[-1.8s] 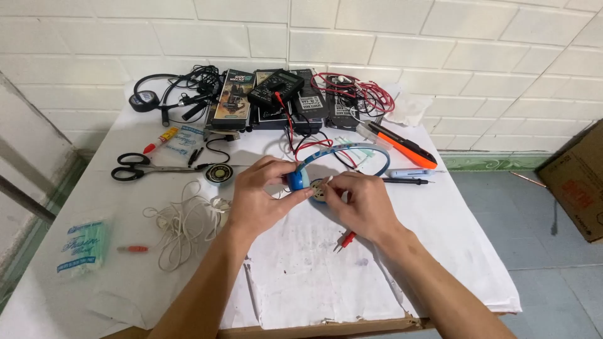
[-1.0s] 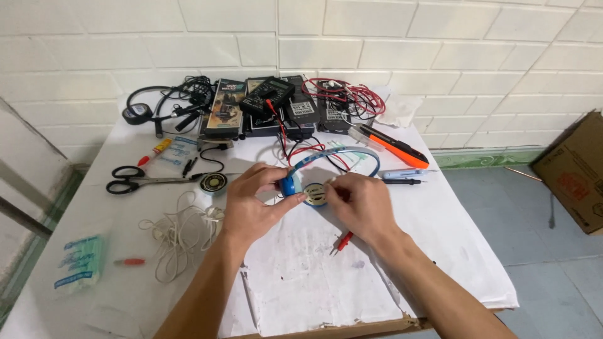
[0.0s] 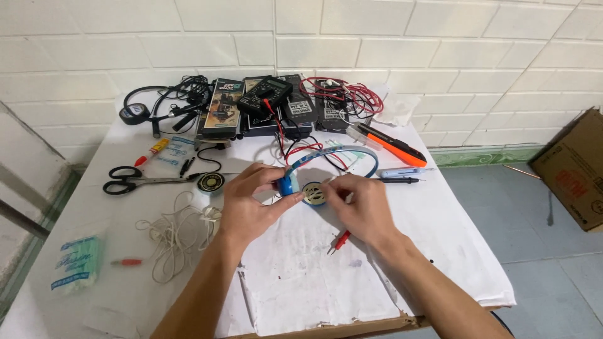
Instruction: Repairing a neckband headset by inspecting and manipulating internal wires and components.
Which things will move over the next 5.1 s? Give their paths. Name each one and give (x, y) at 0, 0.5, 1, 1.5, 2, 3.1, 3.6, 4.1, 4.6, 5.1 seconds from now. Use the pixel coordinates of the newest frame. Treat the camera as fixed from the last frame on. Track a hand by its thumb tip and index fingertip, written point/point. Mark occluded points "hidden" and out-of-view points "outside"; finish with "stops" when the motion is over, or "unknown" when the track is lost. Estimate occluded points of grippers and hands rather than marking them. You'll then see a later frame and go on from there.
green cotton swab: (322, 185) (320, 187) (321, 186) (323, 184) (337, 180) hidden (327, 186) (331, 182) (327, 182) (324, 182)
right hand: (324, 187)/(326, 196) (322, 187)/(323, 197) (320, 191)/(322, 199) (323, 191)/(325, 197) (336, 183)/(337, 190) (326, 188)/(329, 196) (324, 188)/(332, 198) (334, 182)/(335, 193) (331, 187)/(335, 197) (323, 184)/(319, 193)

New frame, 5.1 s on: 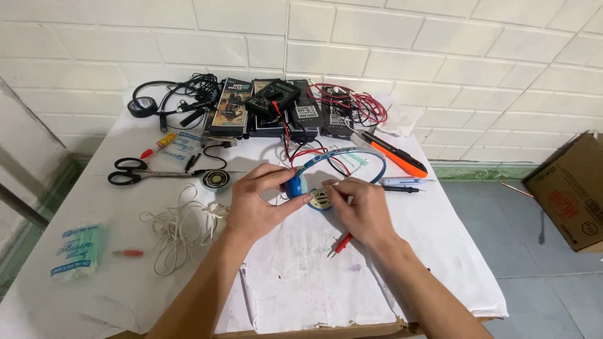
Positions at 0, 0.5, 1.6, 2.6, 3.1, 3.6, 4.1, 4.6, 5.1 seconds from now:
green cotton swab: (331, 186) (334, 188) (342, 187) (331, 186) (340, 182) (343, 184) (332, 189) (335, 188) (338, 188)
right hand: (330, 188)/(325, 197) (331, 192)/(331, 203) (345, 186)/(343, 189) (329, 188)/(325, 190) (338, 185)/(335, 187) (344, 188)/(339, 185) (330, 193)/(325, 194) (335, 191)/(330, 193) (336, 191)/(333, 189)

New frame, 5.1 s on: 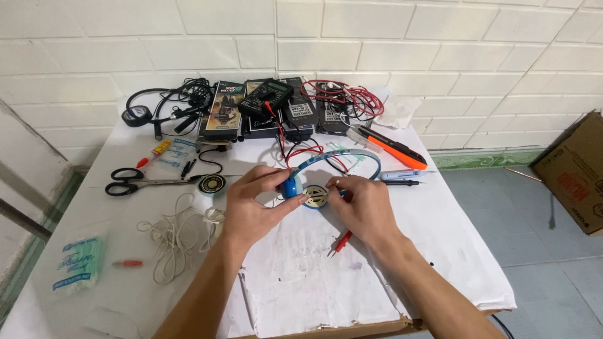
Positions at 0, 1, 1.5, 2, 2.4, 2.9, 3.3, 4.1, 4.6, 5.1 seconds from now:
green cotton swab: (334, 186) (326, 187) (329, 186) (322, 192) (336, 182) (337, 182) (338, 182) (324, 187) (328, 183) (334, 181)
right hand: (331, 189)/(329, 187) (325, 194)/(320, 199) (327, 191)/(323, 193) (318, 199)/(321, 201) (336, 184)/(333, 192) (337, 186)/(332, 190) (337, 186)/(334, 191) (320, 191)/(323, 203) (326, 188)/(327, 199) (335, 188)/(334, 191)

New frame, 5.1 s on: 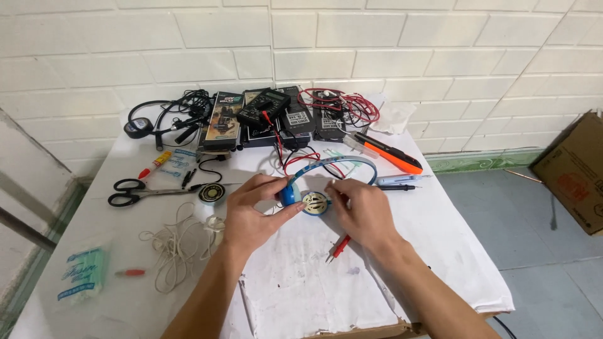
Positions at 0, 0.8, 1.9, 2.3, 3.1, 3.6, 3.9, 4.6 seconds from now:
green cotton swab: (331, 187) (319, 192) (314, 196) (310, 197) (313, 195) (314, 199) (320, 200) (321, 194)
right hand: (332, 195)/(331, 197) (324, 197)/(319, 202) (315, 203)/(309, 205) (310, 202)/(309, 208) (315, 200)/(310, 205) (316, 202)/(314, 206) (319, 203)/(324, 208) (311, 198)/(316, 205)

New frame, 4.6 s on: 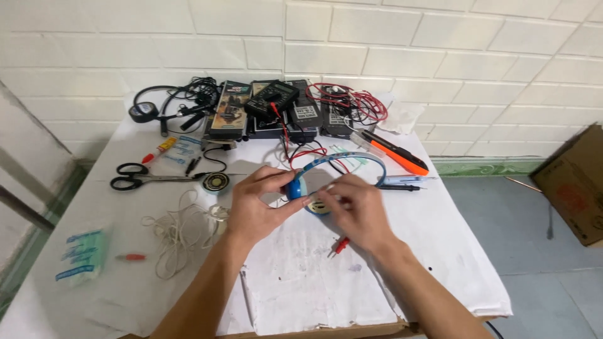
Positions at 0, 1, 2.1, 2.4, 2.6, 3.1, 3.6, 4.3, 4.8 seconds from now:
green cotton swab: (328, 189) (334, 197) (337, 190) (330, 188) (333, 185) (327, 192) (354, 207) (391, 228) (391, 228)
left hand: (308, 199)/(297, 172) (307, 197)/(295, 170) (307, 198)/(296, 171) (307, 199)/(297, 172) (307, 200)/(296, 173) (305, 201)/(295, 174) (304, 198)/(292, 168) (305, 194)/(298, 165) (321, 214)/(299, 181)
right hand: (318, 192)/(323, 200) (325, 197)/(325, 197) (331, 190)/(331, 191) (323, 188)/(323, 195) (329, 185)/(329, 190) (324, 195)/(325, 202) (407, 215)/(415, 230) (419, 194)/(395, 169) (396, 192)/(398, 177)

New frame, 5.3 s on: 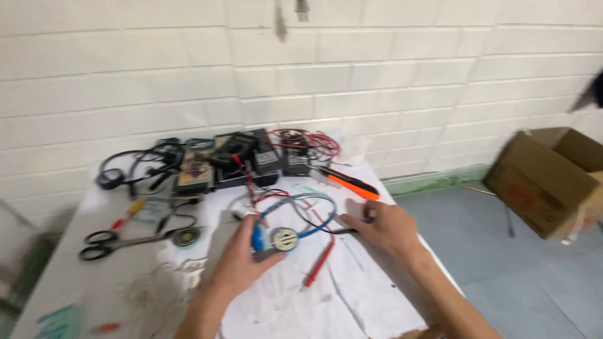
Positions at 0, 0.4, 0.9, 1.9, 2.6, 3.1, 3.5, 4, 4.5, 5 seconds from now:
blue neckband headset: (261, 236) (258, 237) (292, 255) (276, 248) (271, 244) stops
light blue pen-shaped tool: (368, 212) (401, 217) (375, 220) hidden (349, 221) stops
small black tool tip: (237, 217) (237, 217) (237, 217) hidden (294, 242) (285, 240) hidden hidden hidden hidden
left hand: (285, 253)/(267, 226) (279, 245)/(266, 225) (304, 265)/(295, 246) (282, 255)/(281, 231) (292, 259)/(277, 222) (292, 257)/(276, 227) (293, 257)/(276, 232) (294, 256)/(277, 234) (293, 258)/(275, 234) (292, 258)/(278, 228)
right hand: (342, 217)/(367, 222) (405, 233)/(400, 210) (388, 230)/(382, 217) (233, 207)/(243, 204) (298, 244)/(293, 238) (290, 243)/(286, 241) (293, 245)/(286, 243) (288, 240)/(286, 238) (285, 240)/(286, 235) (293, 242)/(290, 236)

